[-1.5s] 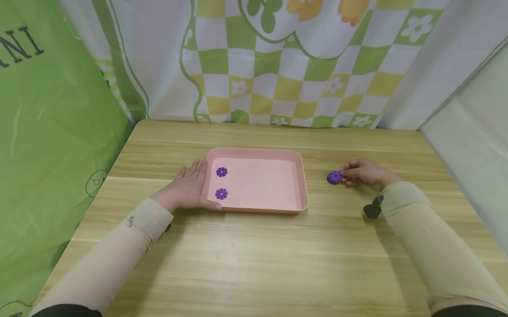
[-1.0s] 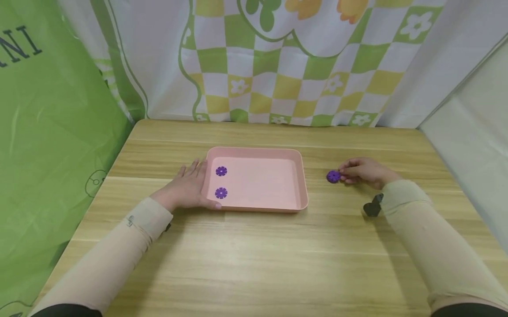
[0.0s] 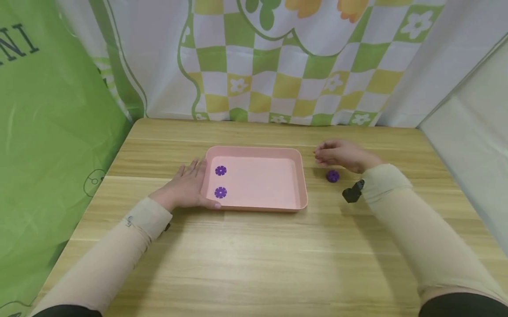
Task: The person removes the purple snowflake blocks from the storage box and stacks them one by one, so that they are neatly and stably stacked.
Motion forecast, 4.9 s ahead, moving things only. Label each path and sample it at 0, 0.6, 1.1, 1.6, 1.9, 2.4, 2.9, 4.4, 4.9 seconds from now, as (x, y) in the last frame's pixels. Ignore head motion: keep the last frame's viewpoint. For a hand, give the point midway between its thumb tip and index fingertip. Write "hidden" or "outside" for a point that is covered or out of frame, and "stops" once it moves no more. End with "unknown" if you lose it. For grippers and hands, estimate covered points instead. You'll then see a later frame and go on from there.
purple snowflake block: (221, 170) (221, 170) (221, 170) (221, 170) (221, 170) (218, 170) (224, 171) (301, 151) (315, 156)
right hand: (319, 155) (270, 152) (241, 159) (226, 165) (226, 167) (225, 172) (232, 169) (307, 149) (321, 154)

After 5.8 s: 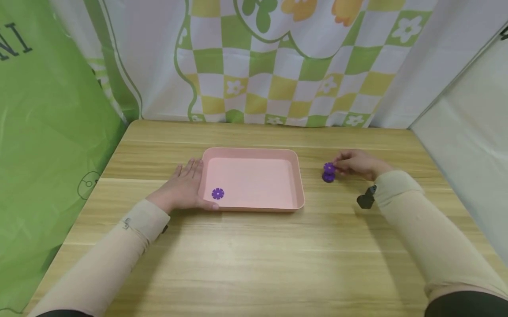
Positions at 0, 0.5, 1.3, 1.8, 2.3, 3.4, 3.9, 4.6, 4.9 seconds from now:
right hand: (334, 166) (337, 169) (335, 170) (335, 170) (336, 170) (276, 159) (244, 172) (227, 190) (225, 191)

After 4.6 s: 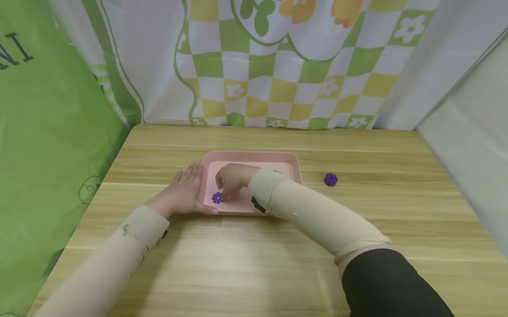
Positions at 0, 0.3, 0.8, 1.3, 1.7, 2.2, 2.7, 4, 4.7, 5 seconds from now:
purple snowflake block: (217, 197) (216, 198) (217, 198) (221, 194) (232, 185) (249, 176) (267, 166) (329, 168) (334, 175) (333, 176)
right hand: (227, 194) (225, 195) (225, 195) (227, 189) (238, 180) (254, 171) (272, 162) (334, 165) (340, 172) (340, 173)

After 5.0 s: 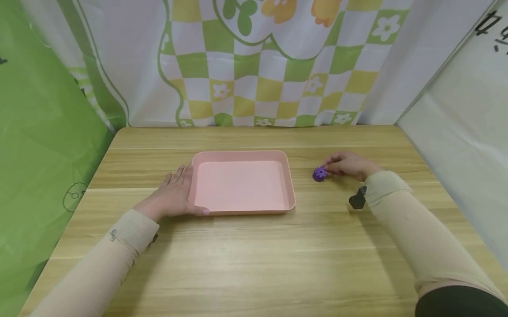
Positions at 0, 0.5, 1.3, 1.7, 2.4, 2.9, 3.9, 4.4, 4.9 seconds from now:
right hand: (327, 169) (326, 168) (327, 167) (321, 167) (319, 174) (318, 174) (317, 175) (315, 175) (328, 158)

